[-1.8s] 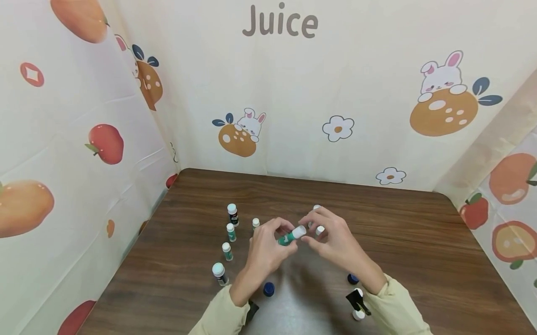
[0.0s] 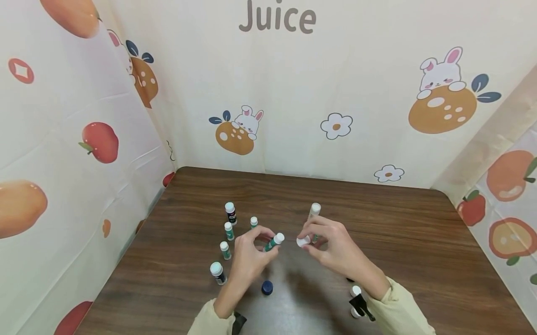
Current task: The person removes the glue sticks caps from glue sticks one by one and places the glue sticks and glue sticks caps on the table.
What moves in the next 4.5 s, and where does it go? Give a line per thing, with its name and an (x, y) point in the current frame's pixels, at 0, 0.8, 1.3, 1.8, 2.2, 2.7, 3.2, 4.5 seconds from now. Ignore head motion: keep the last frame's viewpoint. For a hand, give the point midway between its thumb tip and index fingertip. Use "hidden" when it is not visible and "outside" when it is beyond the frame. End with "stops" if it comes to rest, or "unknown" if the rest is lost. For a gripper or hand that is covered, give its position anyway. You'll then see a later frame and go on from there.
green glue stick: (273, 244) (261, 237) (255, 234) (252, 234) (253, 236) (251, 237) hidden (251, 241)
white glue stick cap: (303, 241) (316, 246) (326, 253) (341, 260) (350, 269) (363, 283) (372, 298) (377, 312)
left hand: (277, 244) (262, 237) (256, 234) (254, 233) (254, 236) (252, 237) (266, 229) (310, 233)
right hand: (302, 247) (315, 252) (325, 258) (341, 264) (350, 272) (361, 287) (371, 301) (374, 314)

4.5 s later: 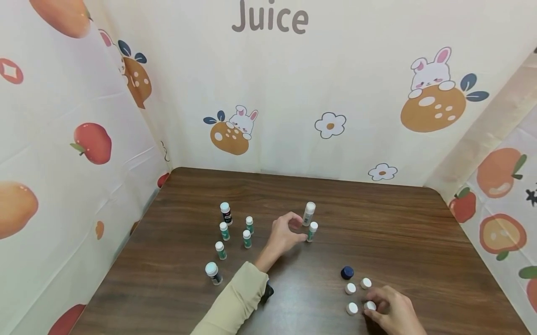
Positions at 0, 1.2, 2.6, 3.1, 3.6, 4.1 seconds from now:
green glue stick: (311, 234) (312, 232) (302, 243) (301, 250) (303, 257) (305, 260)
white glue stick cap: (314, 226) (313, 226) (311, 238) (312, 245) (315, 253) (319, 257)
left hand: (305, 232) (314, 233) (308, 245) (308, 252) (310, 259) (314, 263)
right hand: (367, 310) (374, 298) (365, 272) (355, 265) (340, 260) (325, 261)

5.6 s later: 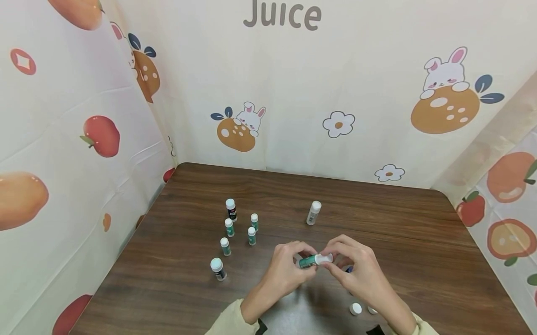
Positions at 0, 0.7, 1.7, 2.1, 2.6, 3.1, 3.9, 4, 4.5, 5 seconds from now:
green glue stick: (309, 262) (306, 259) (292, 253) (282, 250) (273, 248) (261, 248) (253, 250) stops
white glue stick cap: (325, 259) (329, 256) (342, 251) (346, 252) (351, 253) (356, 254) (361, 256) (361, 257) (365, 260) (370, 264)
left hand: (317, 264) (313, 263) (296, 255) (287, 251) (275, 251) (263, 251) (254, 252) (253, 252) (253, 253) (256, 250)
right hand: (323, 265) (327, 262) (341, 256) (344, 256) (349, 257) (354, 258) (359, 259) (360, 259) (364, 262) (369, 266)

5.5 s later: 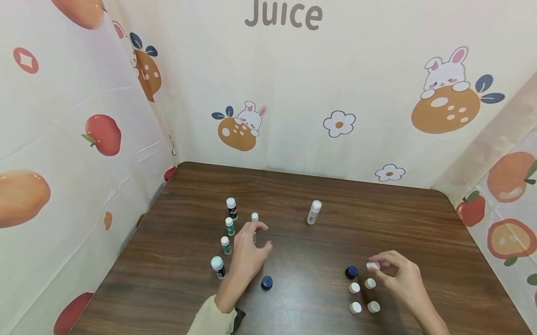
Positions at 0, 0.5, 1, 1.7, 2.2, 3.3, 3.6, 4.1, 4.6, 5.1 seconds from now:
clear glue stick cap: (316, 205) (316, 205) (316, 205) (316, 205) (316, 205) (316, 206) (316, 205) (319, 207) (324, 206) (329, 212)
left hand: (269, 237) (288, 230) (300, 225) (306, 222) (310, 218) (313, 214) (317, 215) (318, 217) (320, 215) (324, 220)
right hand: (372, 268) (372, 272) (368, 274) (368, 273) (373, 273) (363, 271) (361, 272) (362, 263) (364, 257) (363, 250)

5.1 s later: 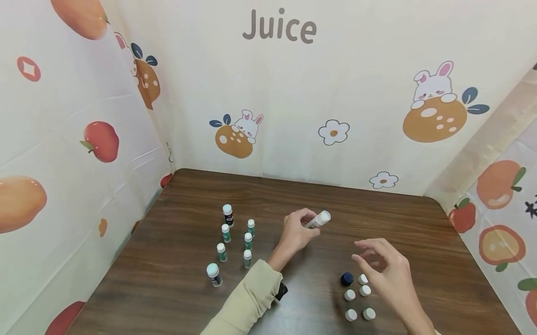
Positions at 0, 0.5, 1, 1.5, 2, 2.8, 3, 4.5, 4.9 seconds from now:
white glue stick: (316, 221) (319, 228) (320, 241) (317, 249) (311, 254) (306, 259) (304, 257) (271, 265) (254, 272)
clear glue stick cap: (324, 217) (329, 225) (331, 237) (330, 245) (325, 250) (323, 251) (325, 249) (339, 252) (343, 256)
left hand: (319, 226) (322, 233) (323, 245) (320, 253) (314, 260) (309, 264) (306, 263) (276, 268) (259, 275)
right hand: (357, 255) (354, 249) (346, 245) (332, 248) (321, 254) (321, 255) (324, 253) (338, 254) (342, 256)

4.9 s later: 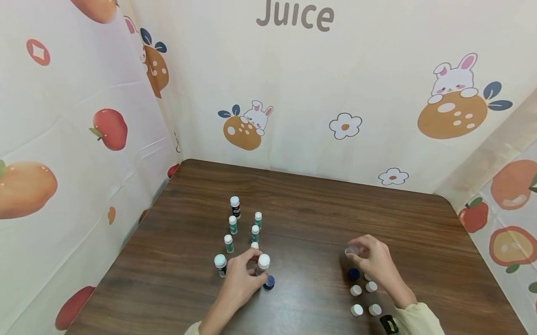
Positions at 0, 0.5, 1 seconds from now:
left hand: (267, 268) (259, 274) (255, 274)

